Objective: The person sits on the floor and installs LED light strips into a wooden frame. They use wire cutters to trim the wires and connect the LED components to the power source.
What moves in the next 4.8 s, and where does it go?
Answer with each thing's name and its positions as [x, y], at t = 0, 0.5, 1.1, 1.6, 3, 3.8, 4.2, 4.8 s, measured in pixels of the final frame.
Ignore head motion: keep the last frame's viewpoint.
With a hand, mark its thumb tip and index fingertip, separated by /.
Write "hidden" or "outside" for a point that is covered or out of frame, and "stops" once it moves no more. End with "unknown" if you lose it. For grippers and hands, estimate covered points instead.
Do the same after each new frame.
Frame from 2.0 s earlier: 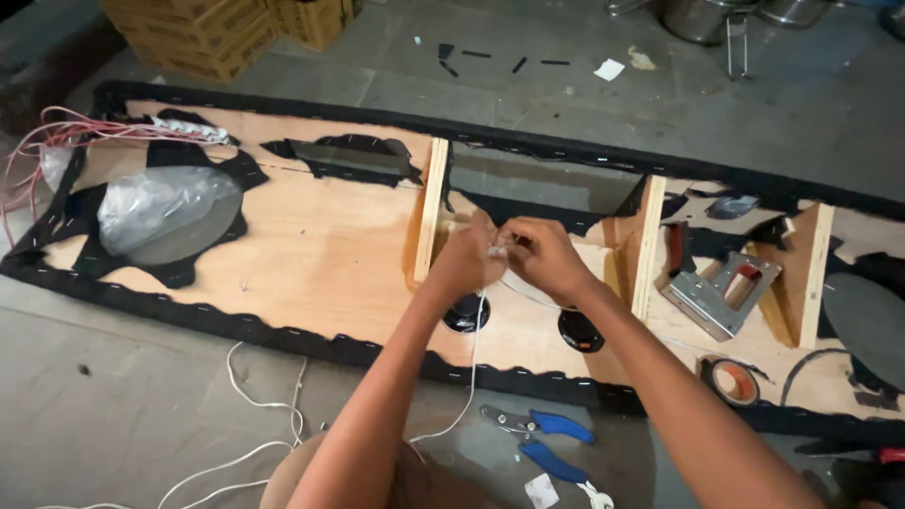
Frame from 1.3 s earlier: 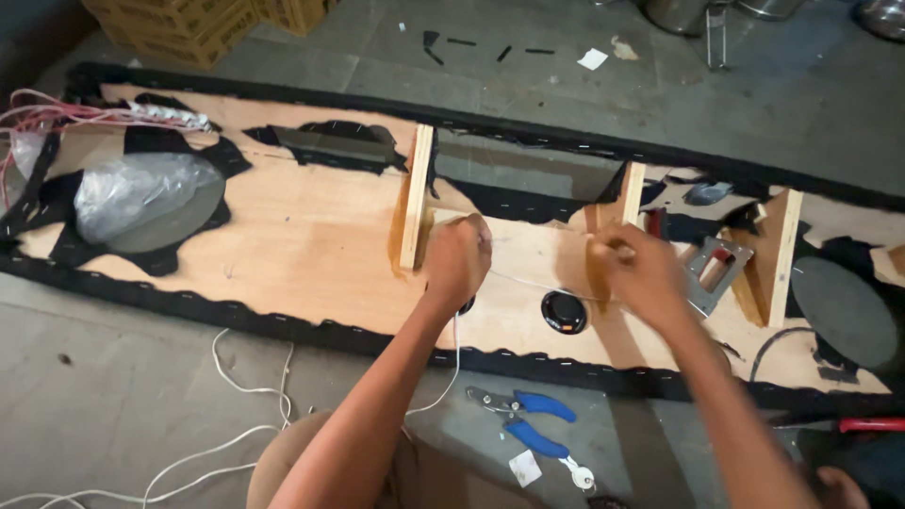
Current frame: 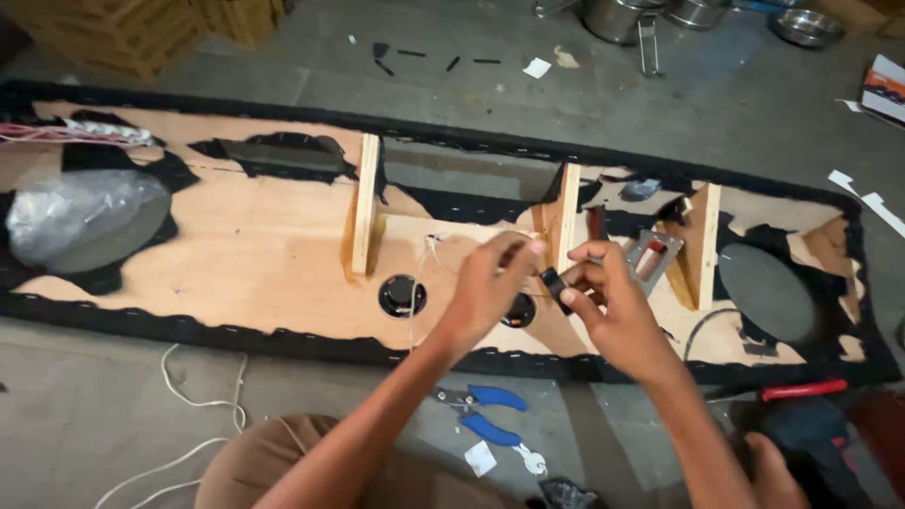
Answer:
black tape roll with orange core: [557, 288] [536, 294] [517, 301] [521, 307] [539, 283] [583, 311] [607, 326] [607, 326]
long white wire: [412, 318] [412, 318] [412, 318] [412, 318] [412, 318] [412, 318] [412, 318] [390, 293]
small strip of black tape: hidden hidden hidden hidden [536, 274] [447, 205] [451, 215] [509, 184]
left hand: [539, 253]/[533, 255] [515, 270]/[520, 264] [520, 327]/[514, 311] [502, 304]/[511, 304] [532, 262]/[529, 267] [454, 217]/[459, 197] [458, 231]/[464, 204] [428, 220]/[425, 156]
right hand: [561, 294]/[571, 256] [543, 308]/[552, 260] [542, 323]/[524, 281] [543, 316]/[535, 285] [545, 287]/[539, 288] [595, 304]/[619, 292] [485, 243]/[482, 256] [509, 183]/[509, 189]

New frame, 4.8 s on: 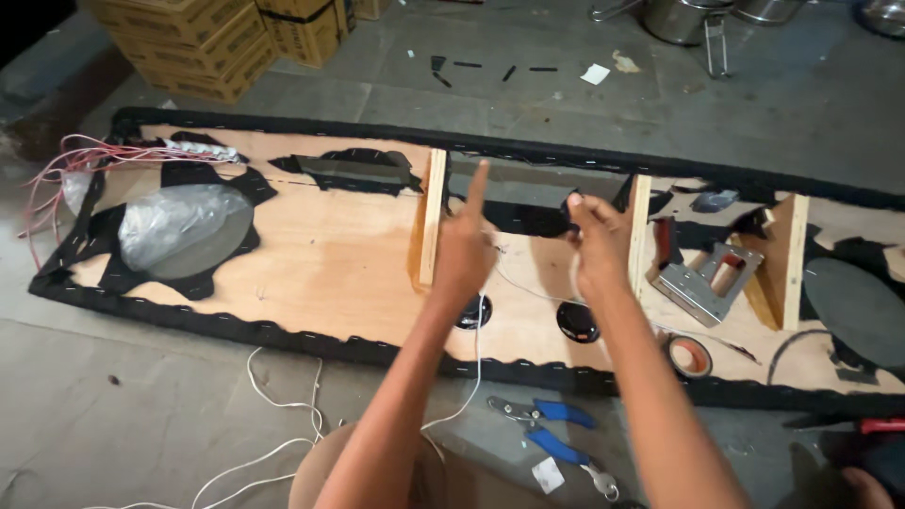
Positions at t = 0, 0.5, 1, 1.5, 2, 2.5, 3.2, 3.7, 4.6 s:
small strip of black tape: [571, 204] [502, 239] [498, 241] [492, 245] [493, 244] [486, 243] [494, 258] [495, 261] [498, 250]
left hand: [488, 240]/[487, 177] [481, 252]/[482, 245] [485, 260]/[482, 257] [481, 259]/[483, 261] [488, 254]/[485, 258] [484, 249]/[480, 260] [491, 258]/[472, 265] [490, 255]/[482, 256] [498, 255]/[484, 252]
right hand: [571, 202]/[571, 208] [503, 247]/[505, 245] [499, 244]/[499, 241] [495, 251]/[495, 251] [492, 252]/[496, 250] [491, 252]/[493, 250] [507, 270]/[499, 259] [494, 276]/[500, 245] [503, 252]/[505, 243]

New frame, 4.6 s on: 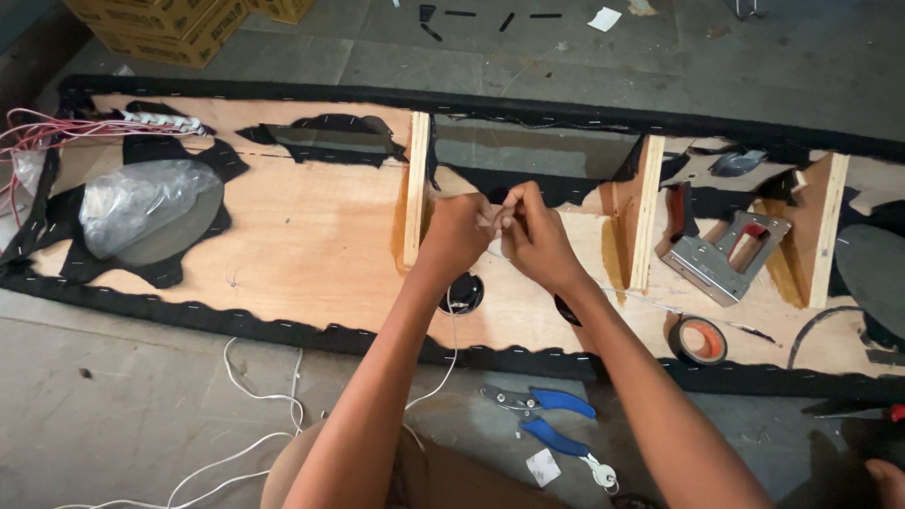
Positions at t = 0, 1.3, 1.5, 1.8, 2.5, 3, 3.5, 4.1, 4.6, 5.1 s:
long white wire: [454, 320] [456, 315] [460, 317] [470, 317] [469, 319] [476, 319] [459, 318] stops
left hand: [500, 221]/[485, 219] [476, 219]/[487, 223] [478, 223]/[485, 232] [498, 217]/[485, 241] [499, 219]/[481, 218] [491, 227]/[483, 224] [482, 218]/[477, 227] [497, 217]/[485, 219] [485, 213]/[476, 225] [473, 213]/[475, 220]
right hand: [506, 219]/[509, 208] [503, 214]/[502, 217] [504, 212]/[503, 213] [501, 215]/[497, 208] [506, 228]/[501, 222] [493, 235]/[506, 217] [496, 227]/[503, 223] [501, 207]/[498, 209] [492, 226]/[490, 213] [491, 224]/[489, 216]

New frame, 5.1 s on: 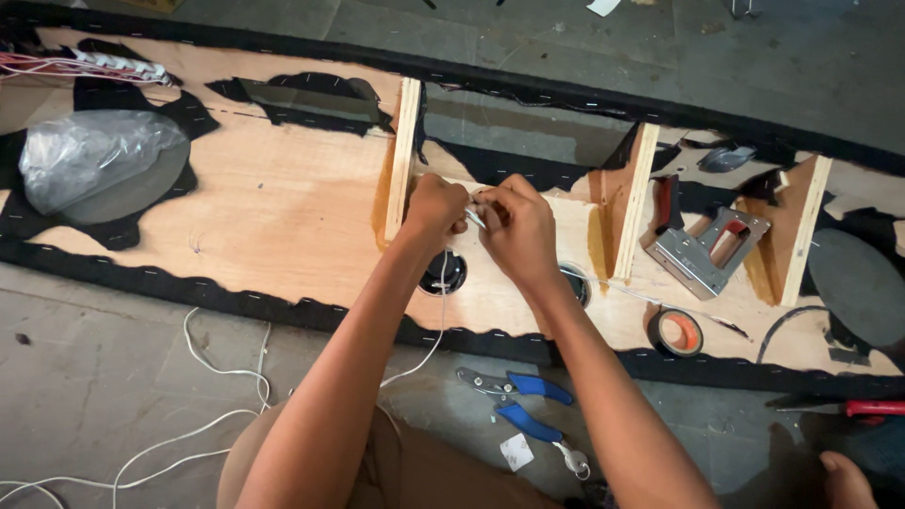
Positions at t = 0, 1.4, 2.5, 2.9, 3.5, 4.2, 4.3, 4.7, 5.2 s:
left hand: [461, 194]/[462, 201] [474, 191]/[468, 210] [478, 194]/[469, 201] [475, 196]/[466, 199] [479, 202]/[474, 196] [484, 192]/[470, 217] [486, 194]/[474, 214] [488, 195]/[478, 210] [482, 195]/[477, 200]
right hand: [481, 207]/[479, 198] [488, 205]/[490, 203] [494, 206]/[487, 174] [482, 204]/[486, 198] stops

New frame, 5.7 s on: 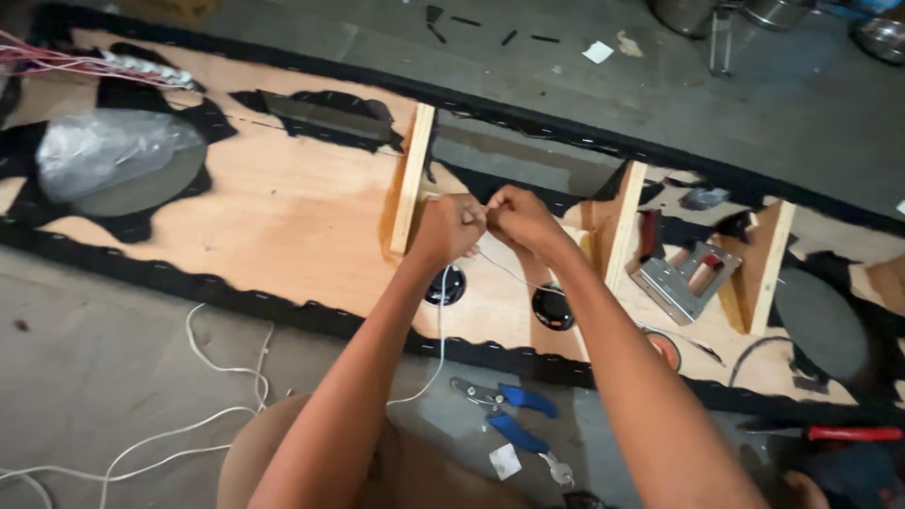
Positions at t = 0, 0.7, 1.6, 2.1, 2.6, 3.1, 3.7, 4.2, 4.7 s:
black tape roll with orange core: [663, 351] [663, 351] [663, 351] [650, 382] [635, 417] [636, 421] [686, 437] [643, 438] [625, 424]
long wooden frame with black fabric edging: [484, 229] [484, 229] [484, 229] [484, 229] [484, 229] [463, 255] [501, 263] [534, 265] [546, 254]
long white wire: [441, 312] [439, 313] [441, 318] [366, 353] [335, 271] [335, 271] [335, 271] [403, 367] [247, 330]
small strip of black tape: hidden [473, 221] [458, 242] [449, 256] [449, 256] [449, 256] hidden hidden hidden
left hand: [478, 221]/[480, 222] [455, 200]/[460, 187] [470, 205]/[461, 206] [418, 255]/[393, 255] [217, 289]/[146, 255] [246, 302]/[148, 289] [356, 398]/[260, 402] [376, 415]/[353, 386] [259, 279]/[274, 272]
right hand: [491, 214]/[490, 215] [482, 227]/[483, 223] [486, 224]/[486, 219] [599, 338]/[624, 303] [539, 466]/[604, 386] [556, 472]/[604, 402] [708, 453]/[722, 427] [629, 430]/[636, 410] [615, 422]/[622, 402]

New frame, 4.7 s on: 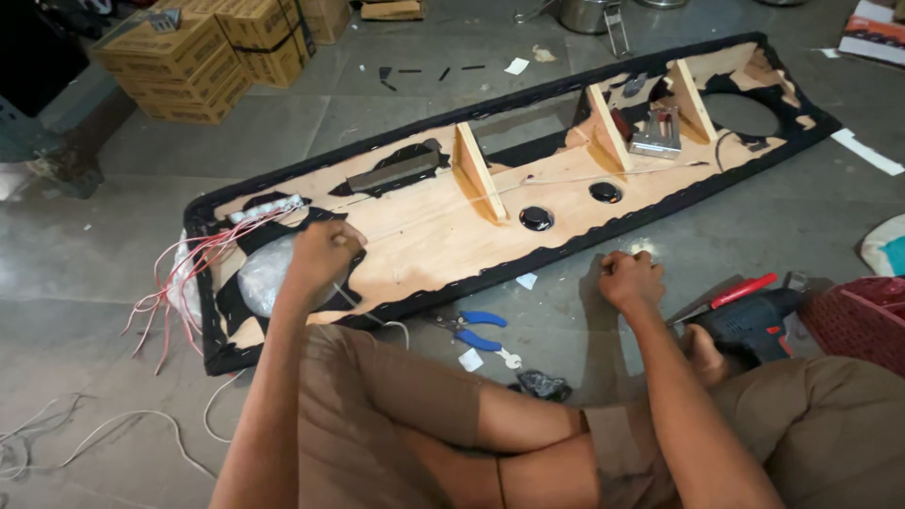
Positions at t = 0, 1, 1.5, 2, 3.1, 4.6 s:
blue-handled wire cutters: [465, 327] [428, 322] [423, 331] [448, 303] [471, 222] [467, 206]
long white wire: [348, 300] [394, 259] [386, 275] [400, 243] [452, 241] [453, 243]
left hand: [356, 245]/[361, 242] [380, 266]/[387, 265] [381, 261]/[385, 275] [387, 239]/[384, 244] [448, 239]/[450, 236] [451, 243]/[451, 237]
right hand: [606, 273]/[606, 261] [461, 351]/[458, 310] [462, 352]/[451, 315] [475, 322]/[457, 313] [518, 280]/[492, 231] [522, 261]/[485, 217]

